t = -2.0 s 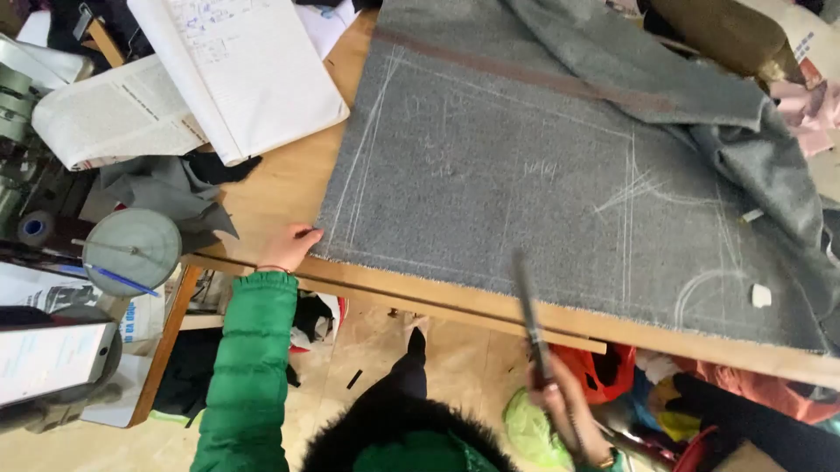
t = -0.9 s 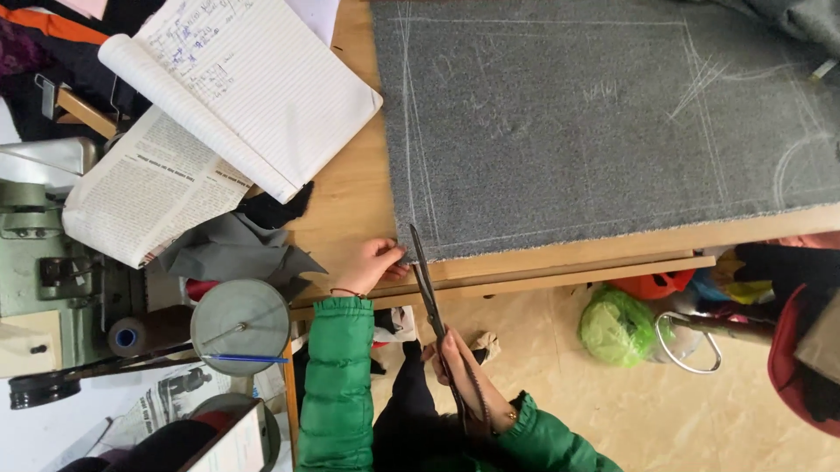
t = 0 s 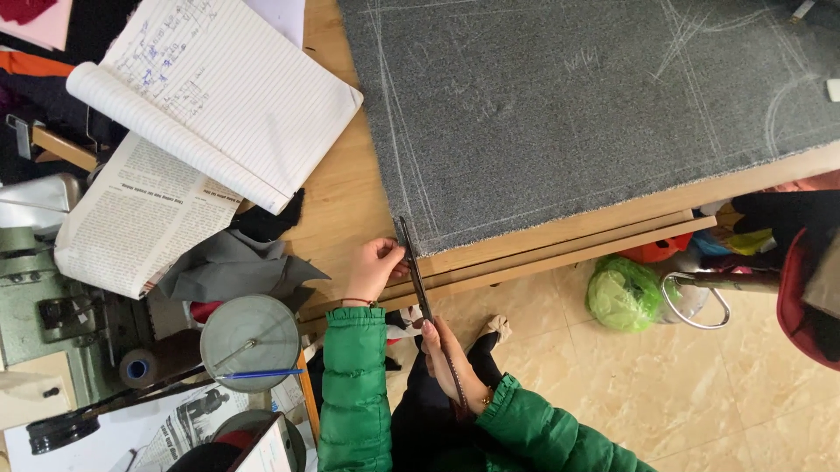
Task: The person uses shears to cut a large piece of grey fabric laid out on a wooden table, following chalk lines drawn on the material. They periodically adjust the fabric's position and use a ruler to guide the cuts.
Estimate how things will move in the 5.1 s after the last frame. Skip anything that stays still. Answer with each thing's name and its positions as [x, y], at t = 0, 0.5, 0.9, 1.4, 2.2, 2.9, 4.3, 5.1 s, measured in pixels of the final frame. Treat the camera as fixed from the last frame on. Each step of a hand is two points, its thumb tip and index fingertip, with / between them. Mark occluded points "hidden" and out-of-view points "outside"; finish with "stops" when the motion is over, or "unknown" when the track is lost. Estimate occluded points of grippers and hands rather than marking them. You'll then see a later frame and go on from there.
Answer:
large tailor's shears: [427, 312] [425, 305] [417, 275] [412, 262] [406, 236] [400, 212] [383, 143] [374, 102]
large grey chalk-marked fabric: [577, 92] [573, 92] [572, 88] [576, 91] [580, 87] [580, 78] [581, 50] [582, 52]
left hand: [404, 249]/[405, 254] [402, 251]/[405, 255] [401, 252]/[401, 255] [402, 255]/[403, 255] [390, 259]/[395, 263] [377, 262]/[382, 266] [374, 272]/[370, 284] [372, 277]/[373, 292]
right hand: [427, 323]/[417, 336] [426, 310]/[416, 331] [421, 275]/[405, 297] [412, 264]/[407, 289] [404, 232]/[398, 265] [396, 209]/[392, 244] [378, 144]/[385, 179] [367, 103]/[377, 142]

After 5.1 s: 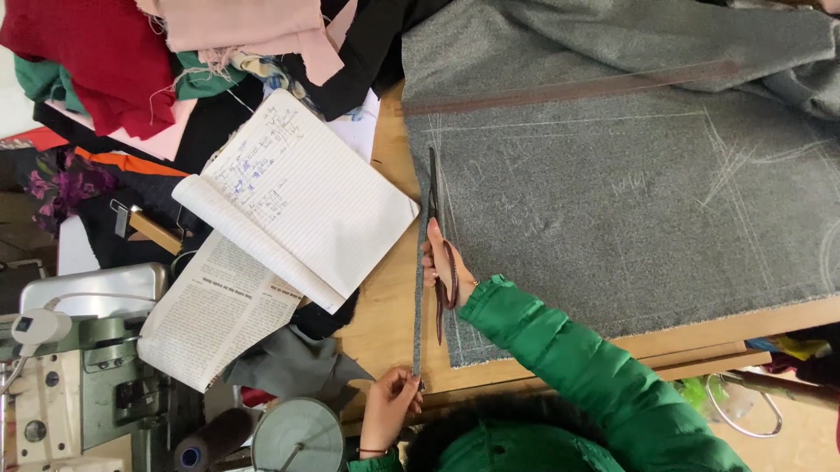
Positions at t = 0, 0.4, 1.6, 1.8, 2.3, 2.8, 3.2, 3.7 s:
large tailor's shears: [434, 220] [434, 222] [434, 201] [434, 196] [434, 185] stops
left hand: [415, 377]/[415, 393] [414, 358]/[405, 355] [417, 346]/[417, 335] [416, 345]/[417, 336] [416, 344]/[418, 332] [417, 341]/[418, 331] [421, 334]/[418, 326] [421, 333]/[417, 326]
right hand: [429, 223]/[433, 253] [430, 224]/[429, 252] [430, 199]/[427, 229] [430, 194]/[429, 225] [429, 181]/[428, 212] stops

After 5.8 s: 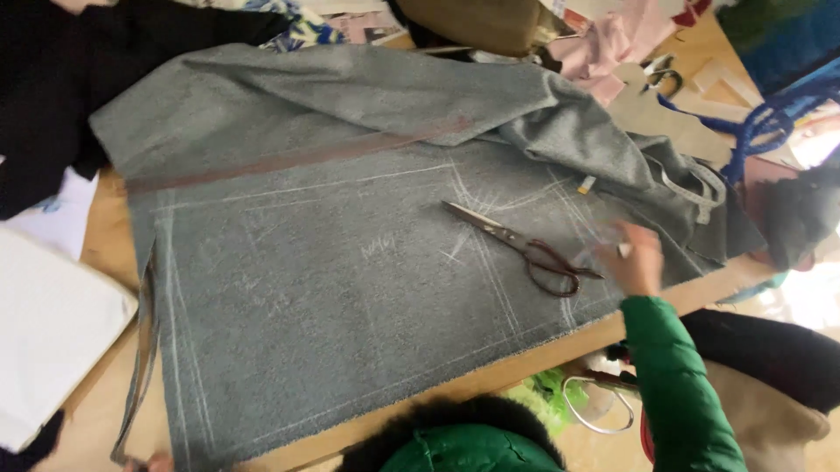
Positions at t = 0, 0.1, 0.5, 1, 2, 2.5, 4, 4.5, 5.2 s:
long metal ruler: [302, 157] [302, 157] [302, 157] [302, 157] [306, 184] [308, 191] [184, 424] stops
white tailor's chalk: [623, 249] [632, 259] [635, 259] [417, 154] [380, 174] [363, 174] [291, 415] [289, 424] [289, 435]
right hand: [595, 249]/[614, 222] [632, 256]/[671, 247] [625, 263]/[654, 281] [422, 162]/[431, 150] [383, 181]/[393, 172] [368, 180]/[375, 177] [296, 420]/[298, 415] [294, 431]/[292, 423] [293, 440]/[293, 433]

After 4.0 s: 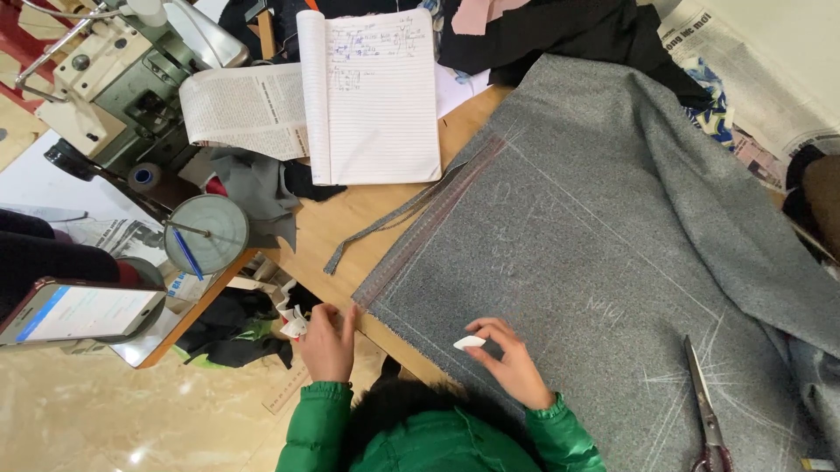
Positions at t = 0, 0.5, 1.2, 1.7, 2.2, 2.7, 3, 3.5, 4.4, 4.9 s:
long metal ruler: [394, 266] [392, 266] [391, 268] [393, 262] [392, 264] [389, 268] [389, 267] [430, 251] [516, 299] [546, 306]
white tailor's chalk: [469, 342] [461, 346] [453, 351] [452, 351] [451, 351] [450, 353] [449, 353] [459, 351] [559, 367] [559, 367]
left hand: [354, 308]/[337, 316] [355, 309]/[339, 315] [350, 311]/[333, 318] [350, 311]/[336, 316] [350, 309]/[338, 315] [351, 311]/[338, 318] [351, 311]/[337, 316] [357, 312]/[348, 318] [422, 310]/[416, 286] [431, 285]/[427, 268]
right hand: [469, 349]/[468, 347] [460, 353]/[461, 346] [454, 357]/[454, 352] [452, 359]/[452, 353] [453, 359]/[452, 352] [451, 359]/[450, 354] [450, 360]/[450, 354] [460, 357]/[460, 354] [579, 383]/[597, 371] outside/[737, 464]

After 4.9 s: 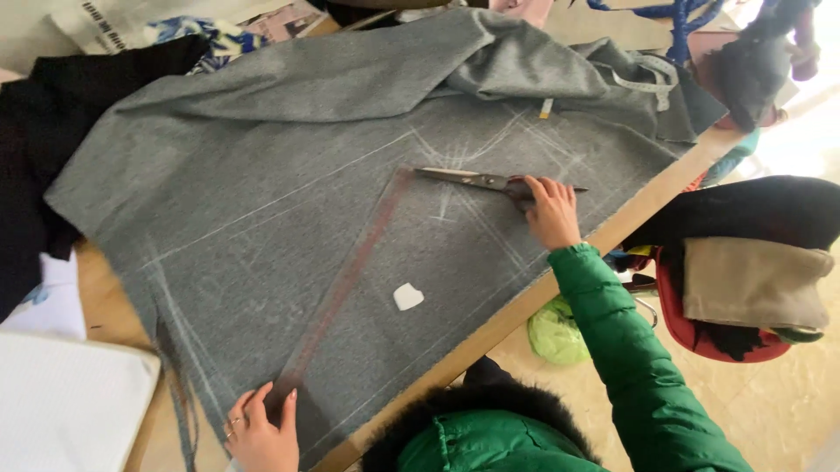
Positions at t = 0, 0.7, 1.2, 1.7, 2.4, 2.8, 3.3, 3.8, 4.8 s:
large tailor's shears: [501, 185] [625, 195] [681, 250] [697, 281] [646, 291] [640, 289] [637, 291] [632, 289] [604, 275]
large grey chalk-marked fabric: [361, 216] [361, 216] [361, 216] [361, 216] [361, 216] [361, 216] [361, 216] [372, 204] [367, 193]
long metal ruler: [328, 311] [441, 224] stops
left hand: [290, 393]/[271, 392] [549, 277]/[545, 258] [547, 263]/[560, 246] [564, 250]/[567, 245] [564, 246]/[567, 246] [562, 245]/[566, 247] [563, 245]/[565, 247] [561, 244]/[562, 246] [556, 244]/[551, 243]
right hand: [532, 213]/[527, 176] [620, 219]/[615, 197] [714, 266]/[663, 283] [724, 297]/[690, 329] [649, 306]/[626, 313] [642, 305]/[626, 312] [630, 305]/[643, 322] [627, 305]/[635, 321] [601, 284]/[597, 310]

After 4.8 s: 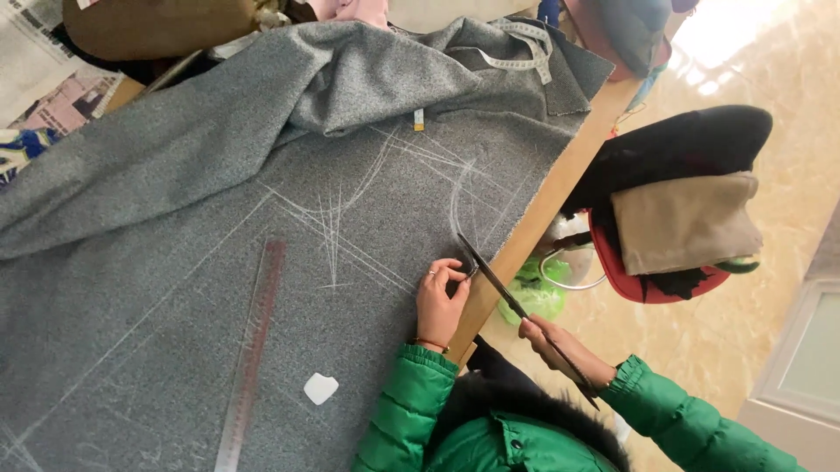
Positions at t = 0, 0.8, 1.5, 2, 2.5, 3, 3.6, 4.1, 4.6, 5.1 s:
large tailor's shears: [520, 312] [496, 310] [467, 298] [461, 285] [447, 266] [443, 260] [443, 241] [444, 233] stops
large grey chalk-marked fabric: [249, 275] [256, 260] [253, 254] stops
left hand: [467, 282]/[461, 283] [449, 273]/[444, 274] [430, 260]/[426, 258] [423, 258]/[419, 256] [415, 254]/[409, 255] [400, 250]/[385, 243] [392, 249]/[383, 245] stops
right hand: [522, 317]/[526, 342] [498, 315]/[492, 340] [468, 304]/[453, 331] [460, 287]/[447, 315] [443, 266]/[428, 295] [440, 262]/[426, 293] [440, 241]/[422, 266] [443, 229]/[423, 255] [446, 225]/[423, 253] [450, 230]/[424, 254]

